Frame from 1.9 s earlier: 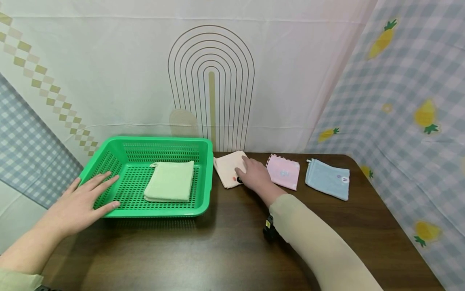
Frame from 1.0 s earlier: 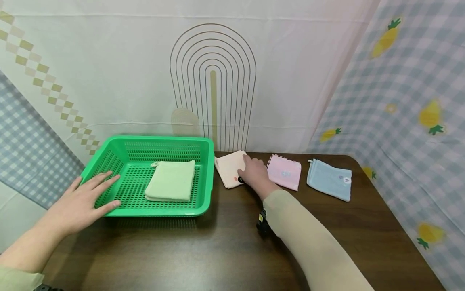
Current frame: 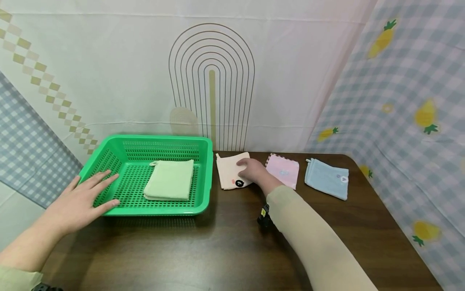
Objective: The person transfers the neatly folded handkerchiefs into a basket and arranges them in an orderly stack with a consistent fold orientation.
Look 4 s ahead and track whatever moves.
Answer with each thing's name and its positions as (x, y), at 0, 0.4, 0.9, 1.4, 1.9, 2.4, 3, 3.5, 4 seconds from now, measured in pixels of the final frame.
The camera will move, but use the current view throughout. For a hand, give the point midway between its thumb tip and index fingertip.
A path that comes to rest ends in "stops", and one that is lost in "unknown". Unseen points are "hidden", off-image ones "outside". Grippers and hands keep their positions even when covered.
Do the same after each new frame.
cream handkerchief with black round patch: (234, 171) (234, 171) (235, 171) (235, 172) (235, 172) (237, 172) (239, 174) (242, 175) (247, 173)
right hand: (239, 168) (239, 169) (239, 169) (239, 169) (241, 168) (242, 169) (244, 170) (247, 171) (253, 170)

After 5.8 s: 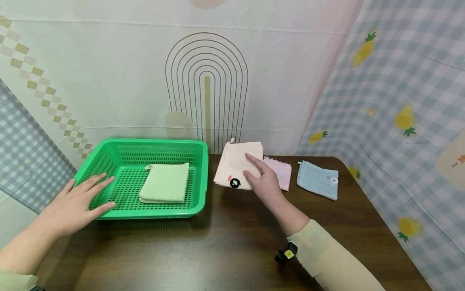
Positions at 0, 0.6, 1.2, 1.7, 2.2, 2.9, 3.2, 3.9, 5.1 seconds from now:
cream handkerchief with black round patch: (239, 166) (235, 162) (226, 162) (217, 163) (205, 164) (192, 166) (187, 166) (177, 168) (165, 170)
right hand: (247, 162) (242, 158) (233, 158) (224, 159) (214, 160) (201, 162) (196, 163) (184, 164) (170, 165)

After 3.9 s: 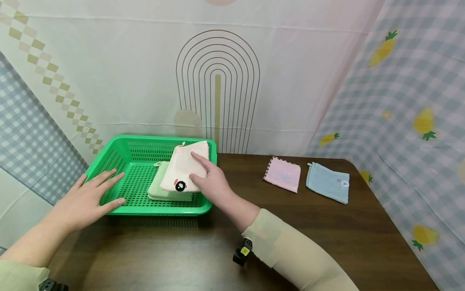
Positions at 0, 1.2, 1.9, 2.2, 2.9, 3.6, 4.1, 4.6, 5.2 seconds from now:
cream handkerchief with black round patch: (185, 167) (173, 168) (166, 168) (166, 169) (168, 173) (171, 176) stops
right hand: (193, 163) (179, 163) (170, 163) (170, 164) (174, 168) (180, 169) (181, 164) (177, 162) (174, 165)

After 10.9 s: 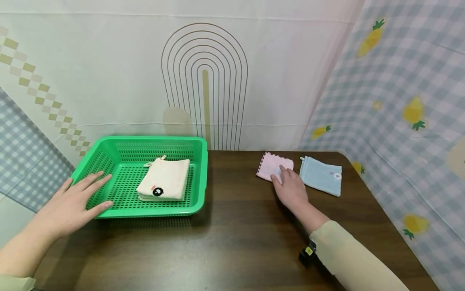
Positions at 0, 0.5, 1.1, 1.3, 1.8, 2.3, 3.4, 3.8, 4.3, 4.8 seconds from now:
right hand: (279, 170) (281, 169) (281, 166) stops

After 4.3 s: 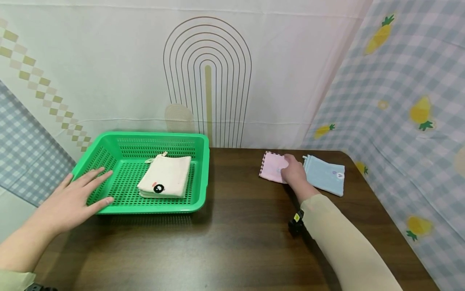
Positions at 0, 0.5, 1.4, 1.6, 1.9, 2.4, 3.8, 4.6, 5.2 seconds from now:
pink handkerchief with scalloped edge: (277, 167) (277, 168) (276, 168) (275, 168) (274, 167) (273, 164) (272, 163) (270, 165) (267, 165)
right hand: (287, 162) (285, 164) (283, 164) (282, 163) (281, 162) (280, 159) (279, 156) (278, 157) (276, 157)

